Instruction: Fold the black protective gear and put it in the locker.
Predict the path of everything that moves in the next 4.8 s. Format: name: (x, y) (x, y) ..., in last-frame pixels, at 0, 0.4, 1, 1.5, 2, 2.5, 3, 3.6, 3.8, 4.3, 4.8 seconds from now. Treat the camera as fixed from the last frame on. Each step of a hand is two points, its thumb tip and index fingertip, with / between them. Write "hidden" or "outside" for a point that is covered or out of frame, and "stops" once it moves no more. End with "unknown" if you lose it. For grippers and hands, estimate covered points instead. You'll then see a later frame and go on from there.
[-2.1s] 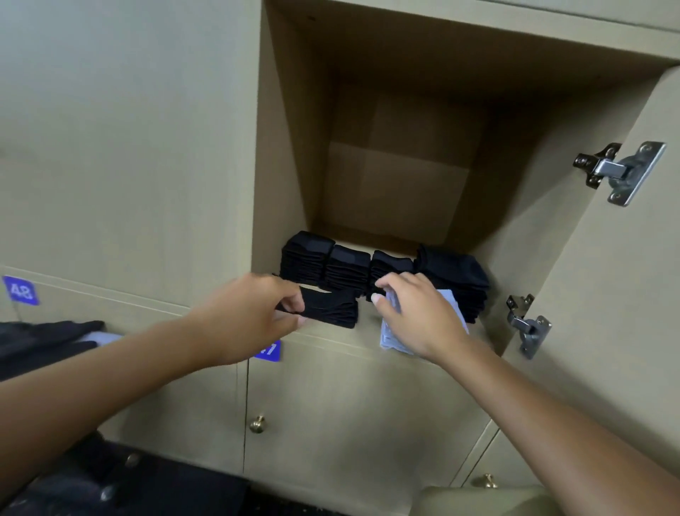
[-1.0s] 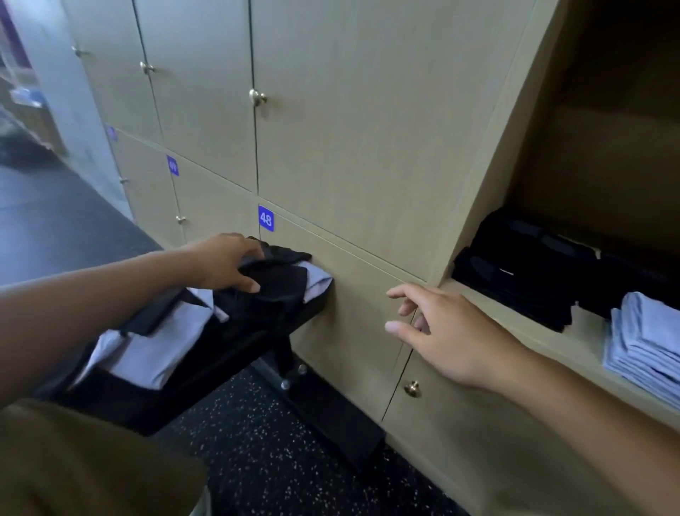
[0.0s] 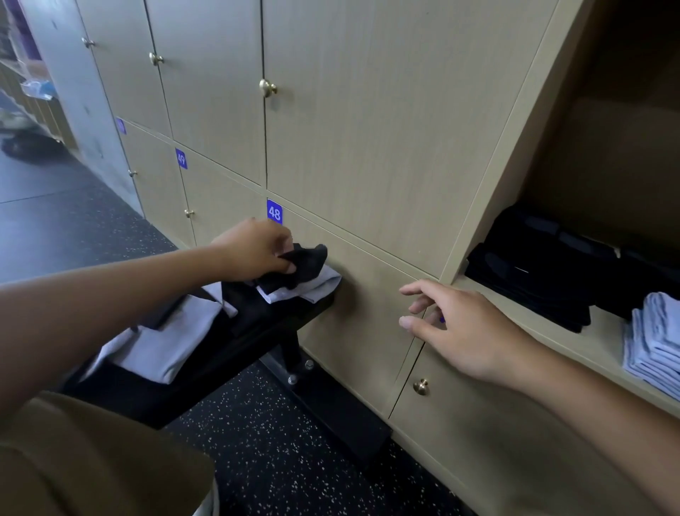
black protective sleeve: (295, 268) (375, 289) (435, 323) (456, 330) (444, 348) (463, 347) (448, 323) (531, 297) (562, 298) (578, 297) (573, 344)
left hand: (292, 269)/(283, 259) (368, 274)/(361, 282) (417, 253)/(401, 280) (417, 285)/(403, 299) (430, 328)/(437, 314) (430, 309)/(410, 319) (436, 277)/(422, 277) (471, 244)/(463, 233) (491, 243)/(472, 224) (515, 289)/(512, 243) (530, 304)/(519, 294)
right hand: (400, 316)/(397, 289) (411, 271)/(414, 213) (454, 288)/(454, 283) (468, 299)/(469, 294) (463, 341)/(463, 340) (475, 330)/(483, 322) (484, 306)/(500, 310) (540, 276)/(592, 259) (553, 286)/(591, 293) (577, 278)/(610, 252) (553, 298)/(573, 263)

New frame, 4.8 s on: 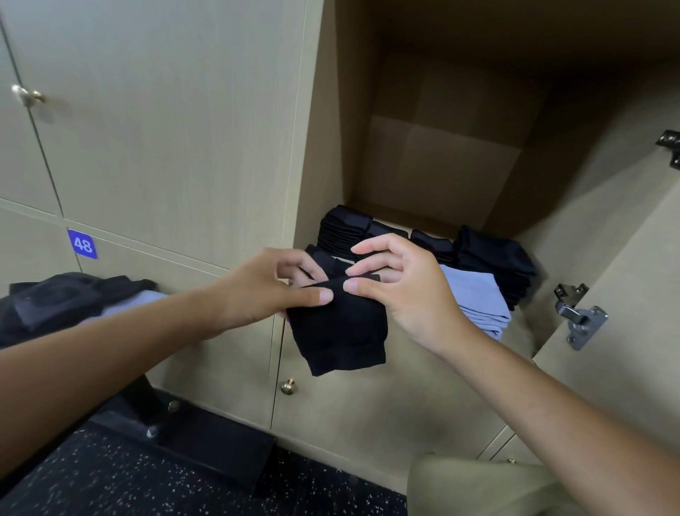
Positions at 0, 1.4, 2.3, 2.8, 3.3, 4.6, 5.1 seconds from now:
black protective sleeve: (340, 322) (327, 294) (414, 219) (497, 207) (490, 223) (465, 247) (464, 244)
left hand: (331, 294)/(325, 287) (306, 274)/(327, 247) (336, 285)/(348, 270) (364, 304)/(369, 296) (368, 312)/(373, 298) (362, 317)/(367, 304) (344, 308)/(349, 296)
right hand: (346, 285)/(354, 254) (370, 268)/(379, 252) (454, 223)/(443, 205) (534, 202)/(522, 189) (524, 219)/(509, 206) (469, 237)/(477, 233) (469, 227)/(478, 226)

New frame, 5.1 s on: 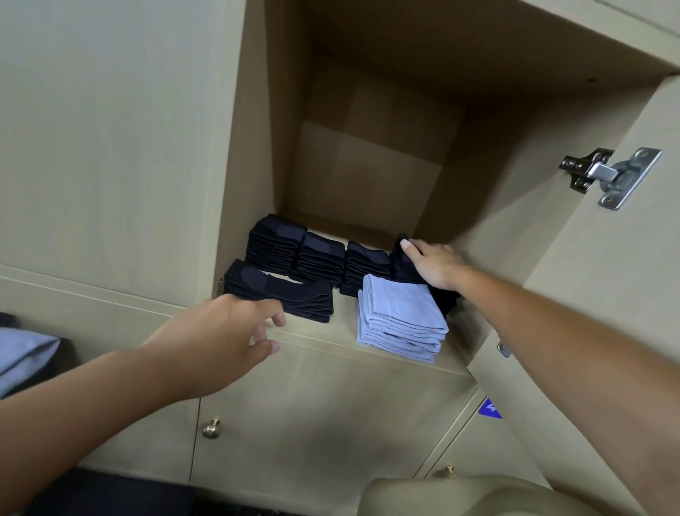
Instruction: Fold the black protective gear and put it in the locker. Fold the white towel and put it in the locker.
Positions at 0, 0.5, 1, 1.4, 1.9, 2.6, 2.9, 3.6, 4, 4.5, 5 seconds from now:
black protective sleeve: (406, 259) (440, 269) stops
pale lavender-white sleeve (towel): (23, 356) (23, 356) (23, 356) (23, 356) (23, 356) outside outside outside (70, 337) (150, 358) (160, 371)
left hand: (280, 335)/(285, 319) (250, 325)/(256, 311) (204, 329)/(204, 318) (91, 305)/(92, 293) outside outside outside (28, 264)/(47, 275) (73, 306)/(63, 280) (80, 339)/(69, 308) (80, 336)/(17, 366)
right hand: (405, 239)/(412, 237) (369, 258)/(370, 257) (296, 305)/(295, 291) (225, 325)/(218, 313) (136, 373)/(133, 357) (146, 391)/(143, 370) (144, 390)/(142, 369) (63, 378)/(130, 306) (177, 327)/(174, 333) (236, 282)/(231, 275) (270, 310)/(261, 287)

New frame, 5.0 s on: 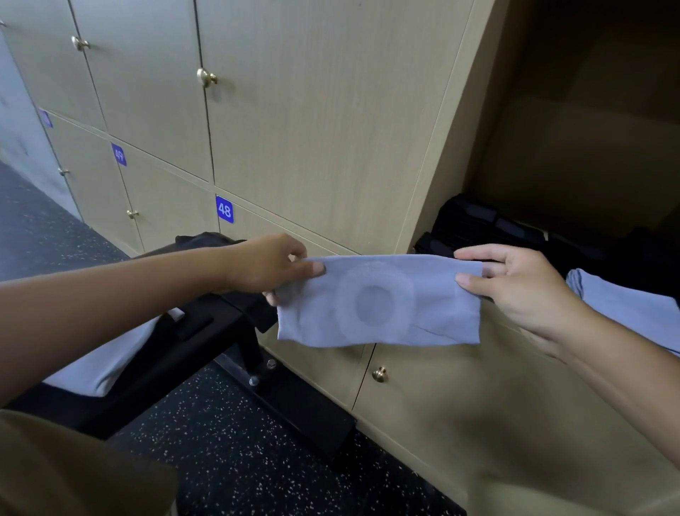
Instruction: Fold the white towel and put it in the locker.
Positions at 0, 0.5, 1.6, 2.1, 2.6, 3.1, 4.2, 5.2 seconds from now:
pale lavender-white sleeve (towel): (377, 301) (397, 292) (420, 276) (454, 281) (530, 246) (616, 245) (629, 302) (623, 286)
left hand: (323, 266)/(292, 276) (355, 254)/(335, 264) (449, 276)/(436, 260) (429, 248)/(449, 242) (476, 252)/(466, 234) (544, 256)/(562, 232) (607, 300)/(591, 271) (523, 276)/(529, 268)
right hand: (461, 279)/(454, 257) (456, 256)/(449, 257) (471, 228)/(436, 255) (457, 270)/(453, 243) (564, 233)/(554, 211) (629, 250)/(663, 218) (642, 313)/(649, 297) (619, 273)/(602, 273)

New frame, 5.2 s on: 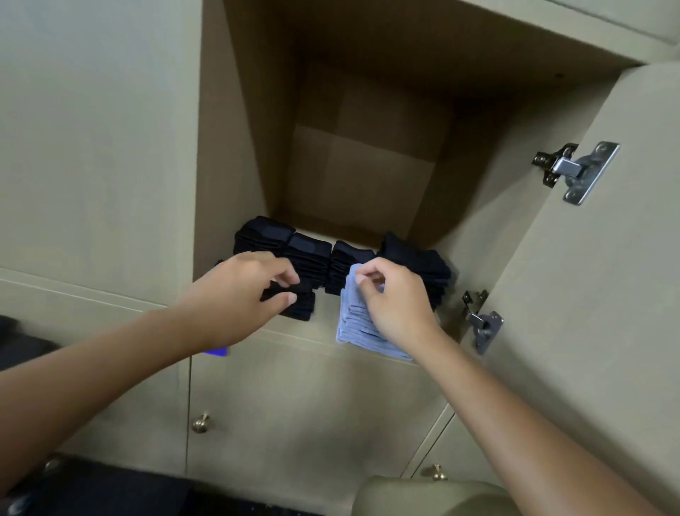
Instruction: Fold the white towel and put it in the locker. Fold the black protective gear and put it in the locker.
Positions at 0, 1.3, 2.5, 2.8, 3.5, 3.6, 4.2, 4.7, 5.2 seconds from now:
black sleeve with gray patch: outside outside outside (60, 337) (100, 366) (105, 364) (124, 351) (126, 353) (142, 348)
left hand: (294, 293)/(299, 285) outside outside (47, 291)/(35, 310) (90, 326)/(115, 355) (98, 344)/(114, 360) (76, 344)/(45, 366) (133, 326)/(113, 330) (127, 288)/(135, 313)
right hand: (364, 275)/(354, 277) (126, 358)/(117, 343) (38, 361)/(75, 285) (103, 338)/(113, 341) (184, 275)/(187, 271) (189, 274)/(192, 271) (207, 278)/(207, 290) (156, 315)/(152, 318) (151, 334)/(156, 317)

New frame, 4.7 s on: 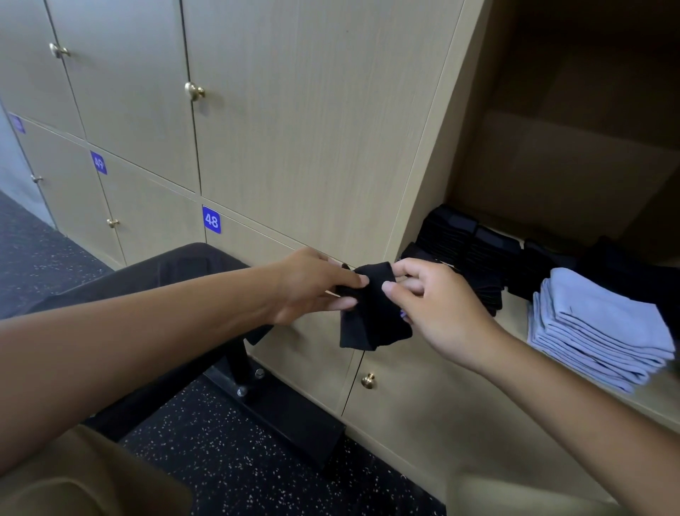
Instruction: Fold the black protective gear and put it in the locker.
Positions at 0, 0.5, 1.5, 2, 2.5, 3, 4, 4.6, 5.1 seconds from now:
black sleeve with gray patch: (372, 305) (383, 304) (407, 284) (396, 291) (401, 298) (457, 243) (450, 253) (446, 263) (455, 307)
left hand: (365, 285)/(356, 285) (366, 254)/(369, 275) (384, 254)/(379, 267) (365, 256)/(359, 273) (371, 284)/(351, 295) (401, 279)/(402, 242) (432, 265)/(442, 250) (410, 237)/(390, 221) (445, 268)/(444, 246)
right hand: (386, 280)/(380, 282) (381, 295)/(384, 281) (434, 275)/(427, 255) (421, 280)/(419, 258) (437, 278)/(426, 267) (493, 250)/(479, 232) (471, 258)/(473, 246) (466, 266)/(473, 249) (462, 277)/(466, 258)

